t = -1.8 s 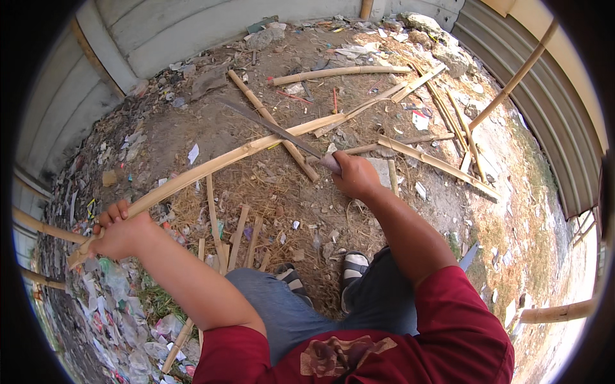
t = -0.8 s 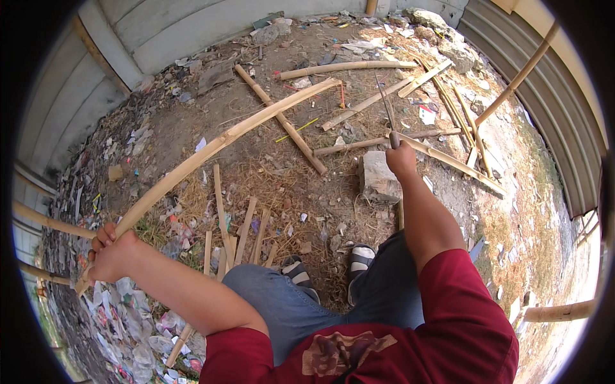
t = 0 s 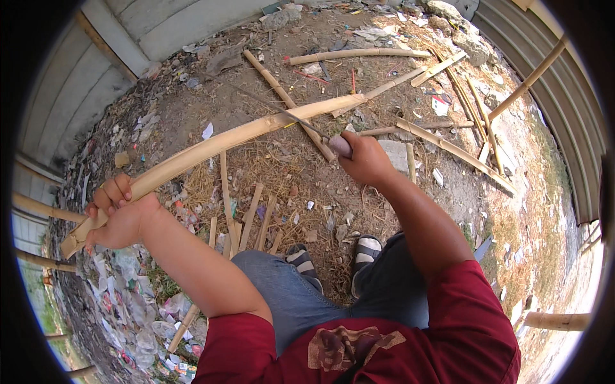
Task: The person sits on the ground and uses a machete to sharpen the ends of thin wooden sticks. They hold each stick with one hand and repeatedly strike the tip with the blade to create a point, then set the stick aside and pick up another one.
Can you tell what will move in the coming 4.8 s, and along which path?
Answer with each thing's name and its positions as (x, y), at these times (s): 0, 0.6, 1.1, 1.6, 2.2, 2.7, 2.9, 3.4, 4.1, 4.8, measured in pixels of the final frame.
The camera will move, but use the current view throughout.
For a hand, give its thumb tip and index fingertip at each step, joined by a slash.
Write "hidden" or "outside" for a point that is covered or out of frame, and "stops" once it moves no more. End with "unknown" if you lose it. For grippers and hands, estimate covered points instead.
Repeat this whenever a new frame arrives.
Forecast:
machete: (297, 119) (290, 115) (290, 126) (320, 111) (383, 76) (425, 79) (413, 61) (322, 94) (289, 144) (281, 152)
long split bamboo strip: (213, 146) (209, 168) (202, 177) (205, 188) (224, 148) (313, 120) (364, 112) (288, 125) (262, 151) (275, 143)
left hand: (79, 249)/(93, 210) (67, 276)/(78, 244) (66, 281)/(77, 244) (70, 305)/(74, 270) (67, 247)/(68, 201) (254, 146)/(221, 103) (287, 171)/(279, 145) (267, 161)/(257, 172) (242, 175)/(231, 189) (251, 178)/(245, 199)
right hand: (339, 158)/(341, 148) (338, 162)/(338, 153) (329, 172)/(332, 164) (348, 154)/(353, 149) (357, 113)/(364, 114) (382, 103)/(393, 105) (371, 107)/(381, 108) (373, 138)/(382, 131) (349, 148)/(360, 143) (346, 151)/(351, 143)

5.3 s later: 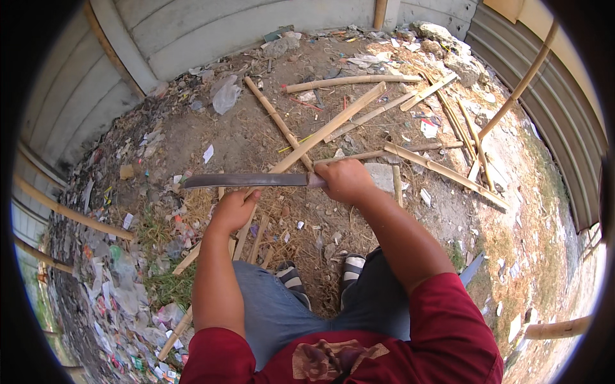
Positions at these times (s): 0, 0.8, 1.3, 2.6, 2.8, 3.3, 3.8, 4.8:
machete: (264, 180) (353, 98) (265, 177) (269, 178) (278, 160) (273, 156) (274, 154) (288, 142)
long split bamboo strip: (274, 173) (267, 181) (283, 169) (289, 170) (274, 173) (268, 174) (269, 178) (272, 179)
left hand: (259, 188)/(250, 198) (254, 197)/(244, 205) (285, 199)/(272, 195) (280, 212)/(264, 210) (276, 208)/(260, 208) (274, 207)/(258, 208) (271, 209)/(256, 207) (265, 194)/(255, 204)
right hand: (328, 180)/(330, 172) (359, 149)/(364, 144) (326, 184)/(327, 176) (333, 179)/(335, 173) (338, 173)/(340, 167) (331, 176)/(334, 172) (330, 175)/(332, 172) (341, 171)/(341, 166)

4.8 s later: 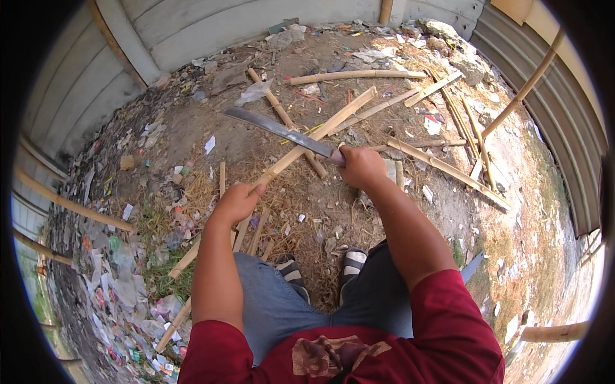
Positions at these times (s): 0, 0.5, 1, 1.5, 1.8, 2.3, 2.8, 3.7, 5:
machete: (291, 135) (297, 134) (401, 98) (280, 137) (350, 91) (313, 111) (345, 88) (290, 145) (344, 99)
long split bamboo strip: (274, 172) (276, 172) (259, 161) (272, 162) (263, 161) (271, 149) (264, 160) (285, 167) (279, 168)
left hand: (266, 187)/(256, 197) (268, 187)/(257, 195) (249, 181)/(241, 193) (262, 179)/(252, 188) (252, 175)/(237, 185) (255, 172)/(242, 181) (253, 177)/(238, 186) (265, 182)/(255, 196) (262, 184)/(253, 201)
right hand: (343, 166)/(344, 160) (349, 164)/(350, 159) (388, 140)/(396, 142) (339, 165)/(343, 153) (361, 145)/(370, 141) (353, 159)/(357, 152) (361, 150)/(368, 148) (350, 165)/(355, 159) (368, 151)/(374, 147)

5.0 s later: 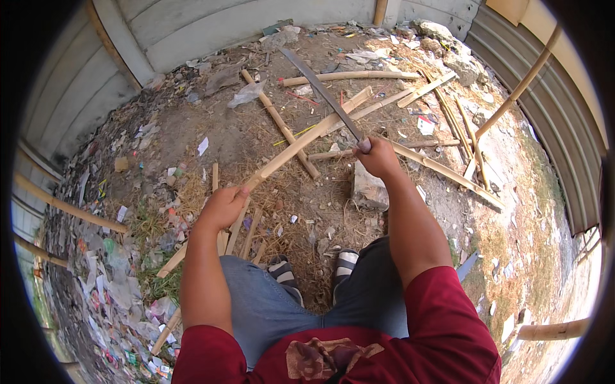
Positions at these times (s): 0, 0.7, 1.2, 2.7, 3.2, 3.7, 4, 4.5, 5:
machete: (330, 101) (375, 98) (372, 69) (319, 104) (353, 87) (301, 120) (323, 93) (353, 72) (379, 81)
long split bamboo strip: (266, 171) (263, 167) (250, 161) (270, 165) (268, 162) (265, 155) (263, 151) (264, 153) (260, 160)
left hand: (249, 187)/(241, 204) (245, 185)/(239, 197) (234, 179)/(231, 199) (245, 186)/(240, 208) (244, 183)/(237, 205) (238, 182)/(236, 205) (237, 181)/(235, 202) (242, 178)/(241, 200) (239, 182)/(238, 202)
right hand: (354, 152)/(360, 148) (368, 144)/(377, 150) (369, 128)/(381, 135) (353, 149)/(361, 146) (363, 140)/(370, 139) (345, 151)/(360, 146) (360, 139)/(373, 139) (360, 130)/(371, 135) (366, 127)/(372, 136)

